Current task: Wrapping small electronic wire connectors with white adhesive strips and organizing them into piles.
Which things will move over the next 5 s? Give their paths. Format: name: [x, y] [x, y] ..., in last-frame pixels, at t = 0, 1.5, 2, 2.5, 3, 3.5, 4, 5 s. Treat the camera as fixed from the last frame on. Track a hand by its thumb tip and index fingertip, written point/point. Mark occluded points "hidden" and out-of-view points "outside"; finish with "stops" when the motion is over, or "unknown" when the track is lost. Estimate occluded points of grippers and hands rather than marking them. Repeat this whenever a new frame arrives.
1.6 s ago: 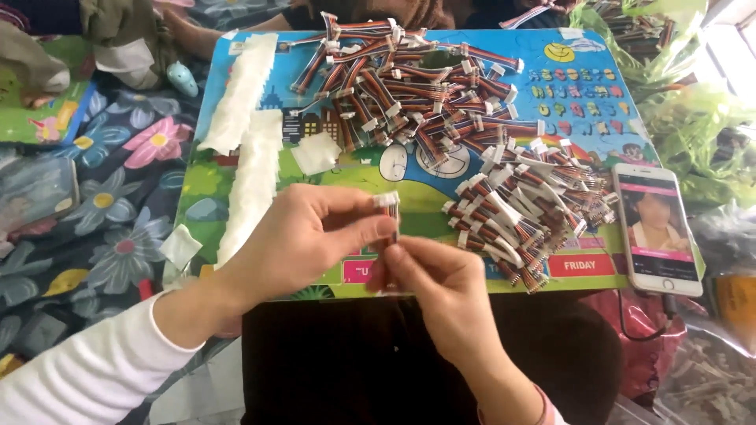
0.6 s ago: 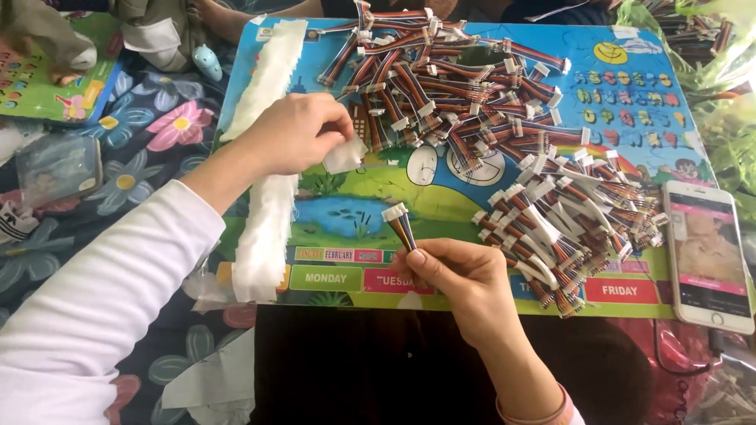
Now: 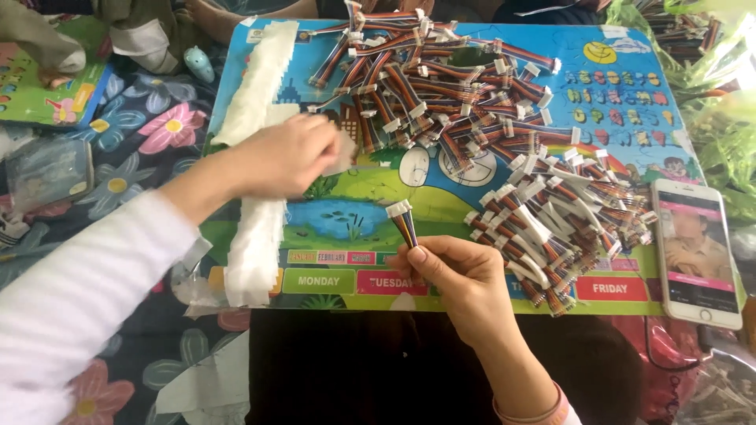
multicolored wire connector: [406, 231] [416, 231] [408, 223] [373, 273] [416, 303] [405, 302] [412, 299] hidden
white adhesive square: [341, 152] [419, 276] [403, 255] [403, 269] [428, 307] [414, 307] hidden hidden
left hand: [331, 151]/[328, 163] [417, 279]/[408, 286] [409, 263]/[392, 272] [400, 313]/[410, 292] [408, 322]/[393, 319] [397, 314]/[406, 286] [402, 300]/[397, 292] [415, 196]/[436, 183]
right hand: [410, 251]/[401, 250] [426, 272]/[415, 249] [432, 277]/[429, 259] [417, 301]/[419, 301] [425, 317]/[418, 304] [437, 315]/[420, 296] [425, 310]/[416, 293] [435, 242]/[401, 233]

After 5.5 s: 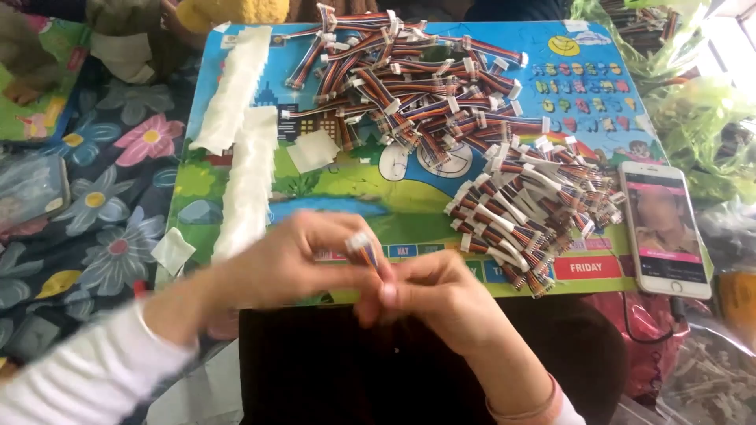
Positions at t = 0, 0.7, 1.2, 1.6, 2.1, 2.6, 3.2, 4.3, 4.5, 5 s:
multicolored wire connector: [370, 260] [384, 229] [383, 231] [382, 233] [389, 230] [394, 244] [372, 229] [350, 274] [344, 279] [371, 301]
white adhesive square: [312, 150] [314, 155] [312, 158] [318, 157] [316, 153] [353, 267] [366, 258] [367, 259] [364, 269] [375, 298]
left hand: [375, 290]/[385, 286] [311, 138]/[314, 137] [310, 142]/[312, 136] [313, 143]/[307, 143] [301, 171]/[294, 176] [356, 256]/[362, 214] [378, 265]/[377, 265] [357, 301]/[377, 271] [356, 307]/[387, 283] [361, 316]/[350, 311]
right hand: [382, 290]/[368, 296] [399, 252]/[385, 245] [394, 255]/[381, 252] [394, 256]/[385, 252] [401, 255]/[387, 249] [405, 264]/[395, 283] [389, 274]/[374, 252] [382, 296]/[389, 300] [381, 298]/[388, 301] [386, 316]/[381, 305]

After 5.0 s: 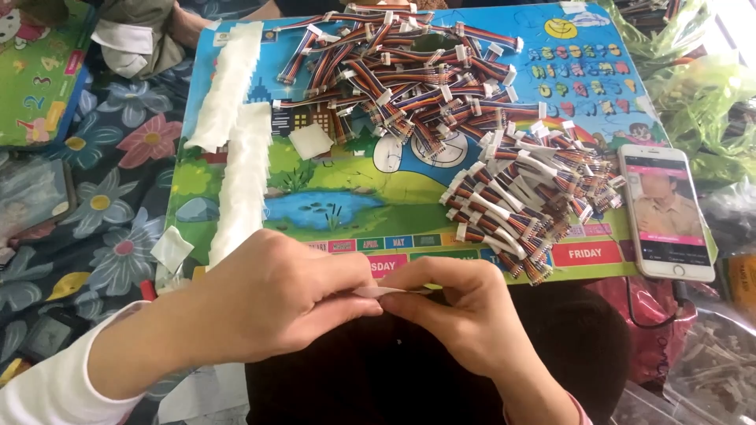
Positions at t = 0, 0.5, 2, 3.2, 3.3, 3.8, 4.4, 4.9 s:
multicolored wire connector: hidden hidden hidden [367, 226] [391, 208] [384, 216] stops
left hand: [365, 308]/[353, 304] [365, 306]/[371, 280] [387, 104]/[390, 91] [337, 219]/[345, 215] [302, 139]/[309, 134] [301, 128]/[307, 131] [303, 123]/[303, 121] [305, 123]/[308, 122]
right hand: [391, 308]/[386, 297] [396, 296]/[387, 278] [576, 175]/[570, 164] [382, 255]/[372, 249] [400, 233]/[388, 223] [395, 244]/[386, 233] stops

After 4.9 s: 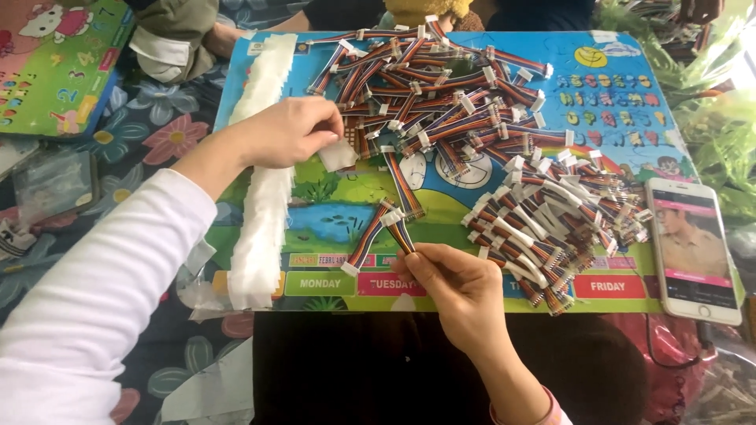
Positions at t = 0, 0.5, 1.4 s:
multicolored wire connector: [402, 235] [404, 234] [432, 225]
white adhesive square: [338, 155] [333, 155] [387, 283]
left hand: [328, 138]/[331, 136] [321, 173]/[318, 172] [372, 271]/[373, 265]
right hand: [413, 263]/[403, 249] [416, 263]/[405, 249] [440, 250]/[420, 242]

